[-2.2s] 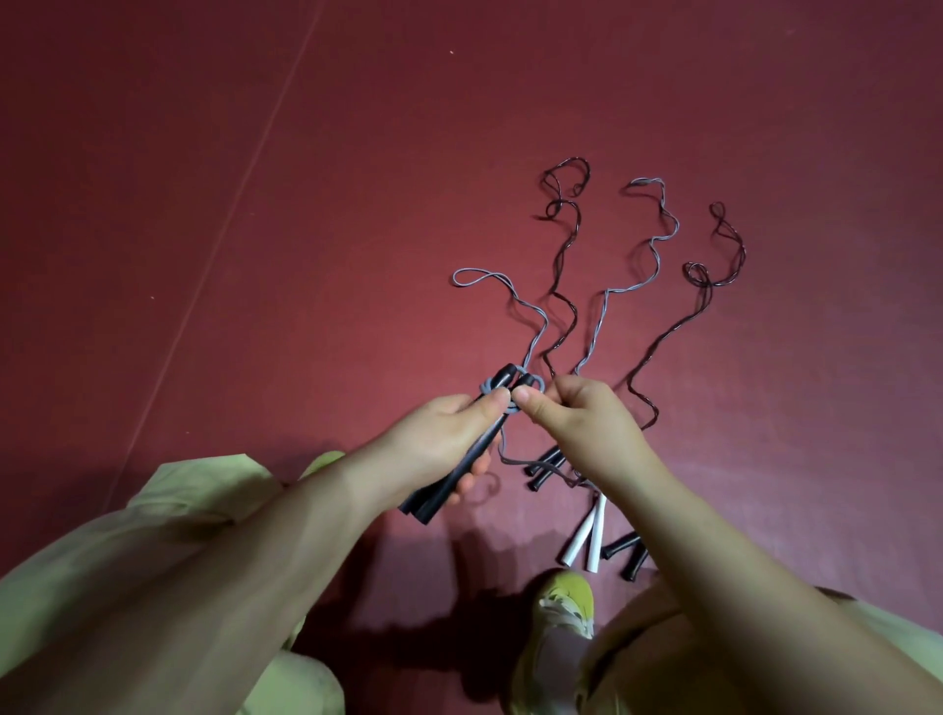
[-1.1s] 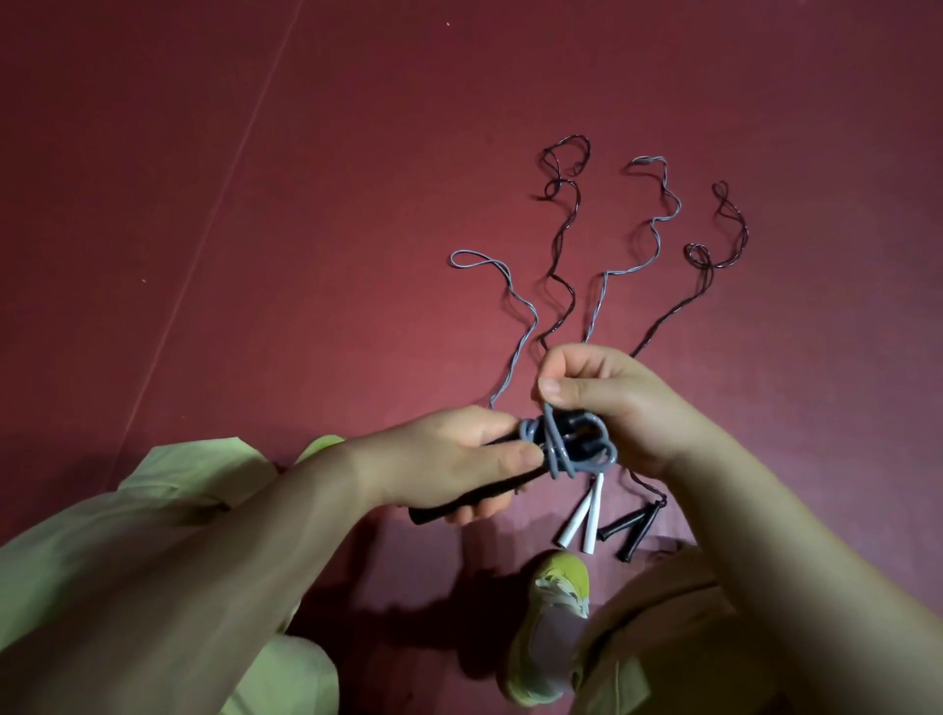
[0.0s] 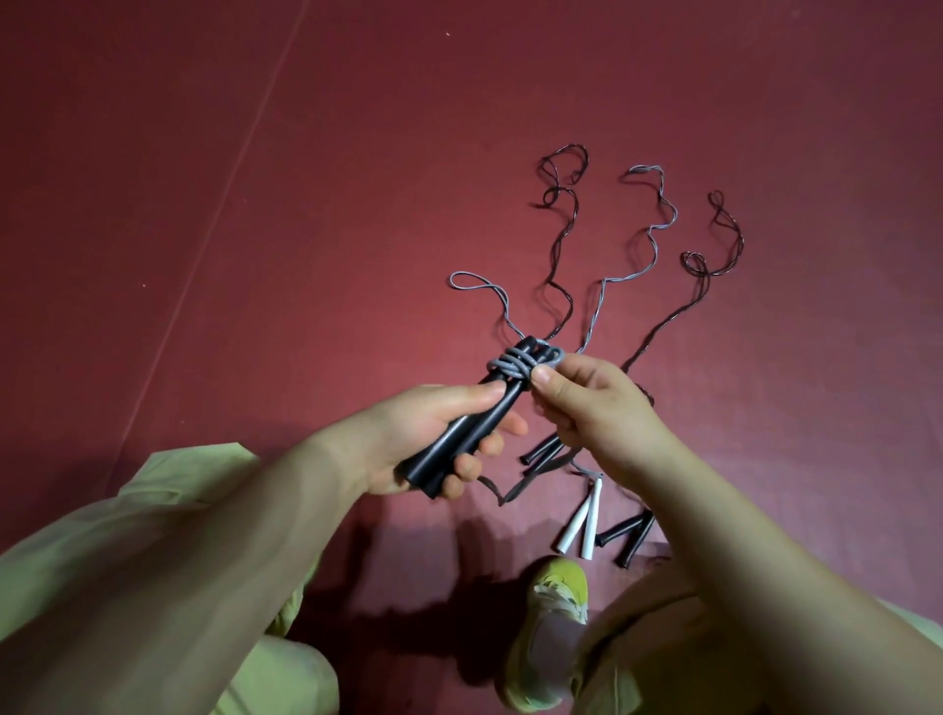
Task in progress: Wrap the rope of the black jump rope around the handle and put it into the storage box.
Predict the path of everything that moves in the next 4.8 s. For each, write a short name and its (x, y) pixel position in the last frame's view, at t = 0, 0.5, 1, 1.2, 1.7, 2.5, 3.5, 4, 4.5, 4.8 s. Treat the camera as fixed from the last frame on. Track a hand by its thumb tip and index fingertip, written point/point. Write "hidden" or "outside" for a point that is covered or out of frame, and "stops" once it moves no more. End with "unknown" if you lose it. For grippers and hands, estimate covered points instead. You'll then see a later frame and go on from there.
jump rope with black handles and gray cord: (494, 401) (484, 392) (486, 407) (497, 419) (500, 417) (497, 412) (495, 405) (499, 411) (518, 401) (516, 418)
left hand: (508, 386)/(527, 428) (502, 397)/(477, 425) (505, 432)/(464, 424) (530, 448)/(514, 451) (506, 392)/(499, 445) (505, 436)/(468, 432) (490, 386)/(470, 439) (508, 434)/(466, 428) (495, 366)/(532, 478) (507, 389)/(513, 478)
right hand: (526, 367)/(536, 393) (511, 370)/(516, 424) (510, 368)/(508, 418) (520, 373)/(546, 404) (525, 364)/(531, 409) (512, 379)/(535, 409) (514, 377)/(520, 407) (514, 380)/(511, 418) (542, 373)/(514, 390) (538, 367)/(542, 398)

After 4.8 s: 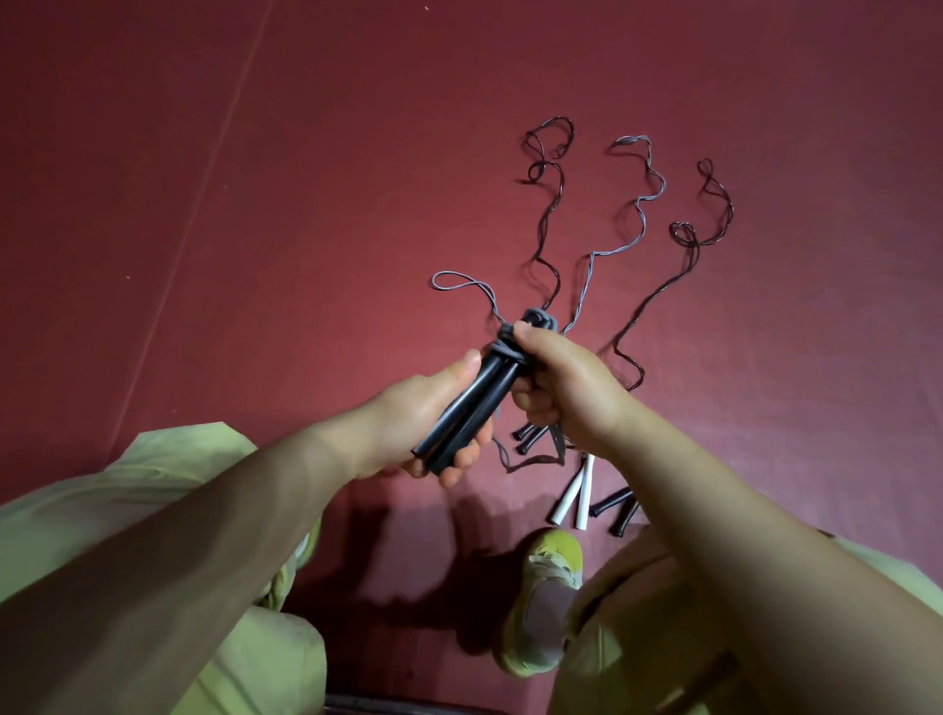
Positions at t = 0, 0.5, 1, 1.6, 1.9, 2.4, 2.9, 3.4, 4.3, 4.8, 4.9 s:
left hand: (480, 351)/(490, 440) (463, 356)/(449, 413) (480, 392)/(434, 391) (474, 360)/(486, 450) (471, 371)/(464, 443) (474, 383)/(434, 406) (507, 408)/(482, 418) (453, 335)/(518, 434) (473, 378)/(437, 418) (501, 410)/(459, 402) (499, 406)/(499, 419)
right hand: (510, 328)/(516, 360) (502, 336)/(496, 391) (490, 343)/(501, 396) (490, 344)/(498, 379) (493, 362)/(502, 393) (484, 352)/(486, 413) (504, 356)/(505, 381) (511, 339)/(508, 372) (501, 346)/(488, 410) (495, 344)/(508, 382) (506, 348)/(498, 365)

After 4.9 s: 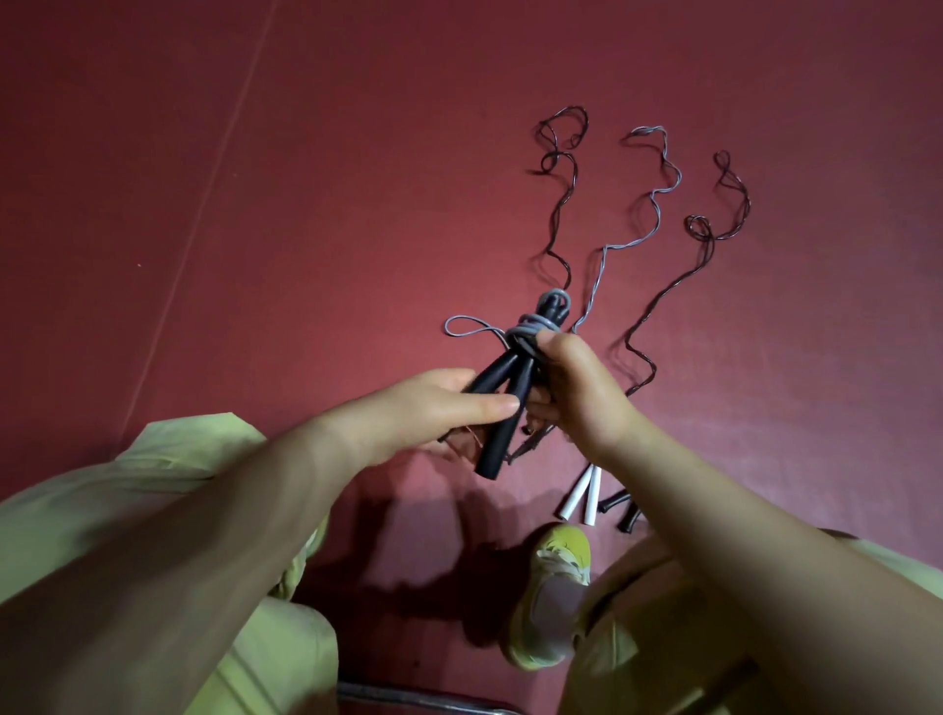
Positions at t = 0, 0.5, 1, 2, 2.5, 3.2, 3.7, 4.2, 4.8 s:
jump rope with black handles and gray cord: (514, 367) (496, 369) (493, 373) (539, 378) (517, 384) (495, 389) (511, 378) (570, 351) (642, 348)
left hand: (516, 401)/(515, 414) (480, 340)/(503, 430) (482, 349)/(481, 423) (513, 374)/(559, 448) unknown
right hand: (525, 342)/(515, 359) (523, 324)/(503, 375) (516, 340)/(521, 415) (568, 345)/(503, 371) unknown

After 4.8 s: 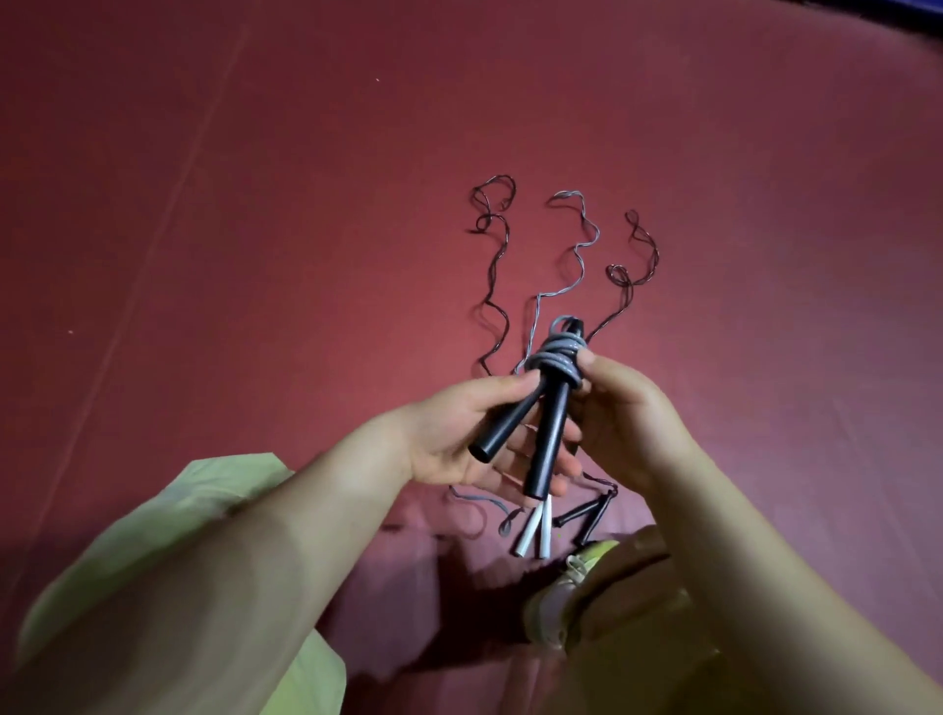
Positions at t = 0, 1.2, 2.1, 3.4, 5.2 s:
jump rope with black handles and gray cord: (547, 385) (491, 390) (475, 392) (564, 377) (502, 397)
left hand: (555, 378)/(582, 448) (506, 399)/(456, 418) (463, 369)/(481, 439) (545, 342)/(568, 425) (514, 423)/(468, 418)
right hand: (564, 356)/(541, 391) (494, 355)/(498, 393) (484, 359)/(472, 390) (589, 369)/(557, 365) (514, 376)/(526, 397)

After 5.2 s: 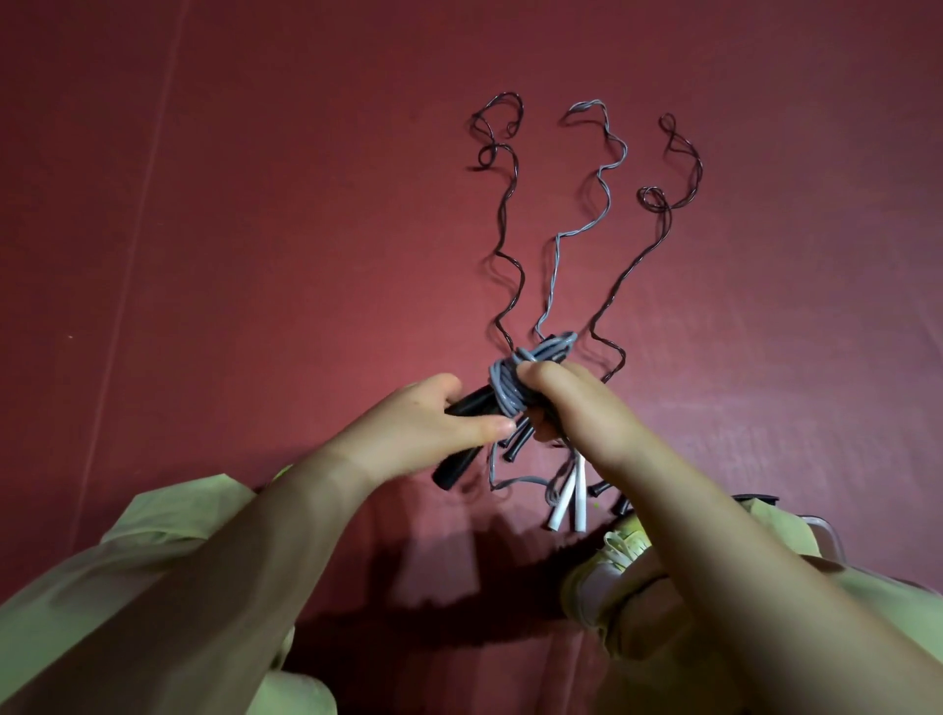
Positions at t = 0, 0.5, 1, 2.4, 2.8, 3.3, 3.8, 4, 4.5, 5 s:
jump rope with black handles and gray cord: (501, 394) (503, 407) (492, 401) (504, 400) (488, 400) (489, 414) (488, 380) (486, 384) (486, 407) (496, 406)
right hand: (513, 368)/(531, 392) (509, 364)/(492, 415) (509, 353)/(533, 422) (529, 352)/(512, 405) (515, 348)/(504, 412) (509, 360)/(521, 424) (515, 352)/(528, 418) (512, 351)/(513, 420) (494, 363)/(526, 407) (506, 361)/(537, 400)

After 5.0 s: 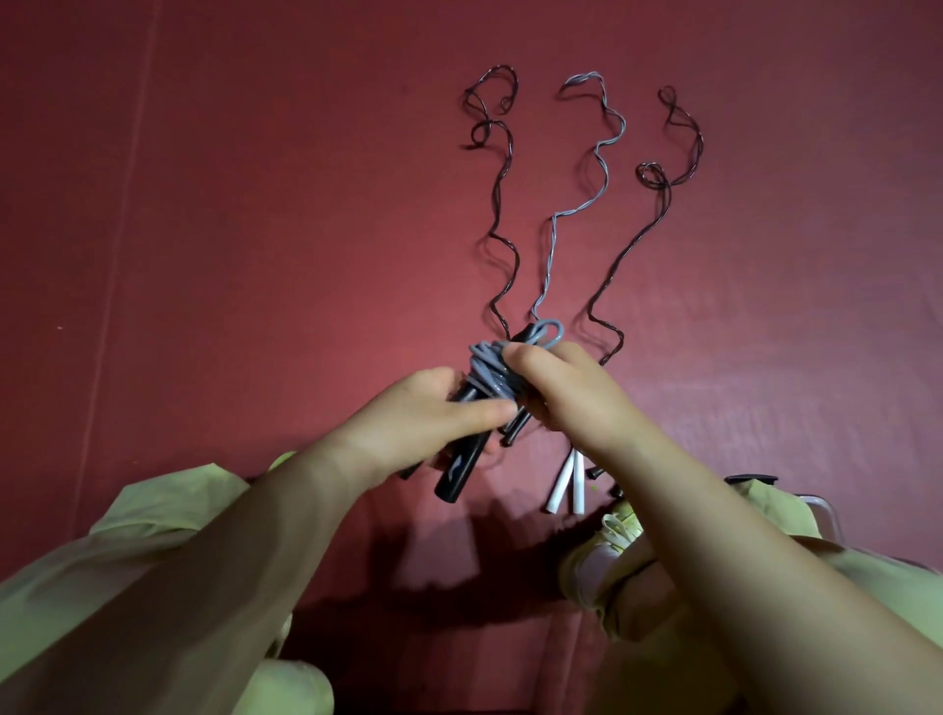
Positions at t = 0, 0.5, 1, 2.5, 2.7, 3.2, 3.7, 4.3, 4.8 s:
jump rope with black handles and gray cord: (486, 391) (477, 394) (486, 380) (494, 388) (490, 392) (486, 373) (488, 378) (475, 376) (473, 358)
left hand: (526, 410)/(495, 420) (469, 338)/(494, 431) (478, 346)/(469, 414) (477, 346)/(508, 447) (475, 357)/(497, 450) (492, 375)/(441, 416) (460, 329)/(531, 460) (451, 334)/(490, 430) (460, 329)/(459, 414)
right hand: (497, 343)/(528, 383) (496, 335)/(499, 394) (494, 330)/(472, 403) (507, 317)/(488, 398) (502, 327)/(500, 397) (486, 336)/(496, 399) (523, 363)/(487, 376) (497, 338)/(492, 388) (498, 332)/(494, 398)

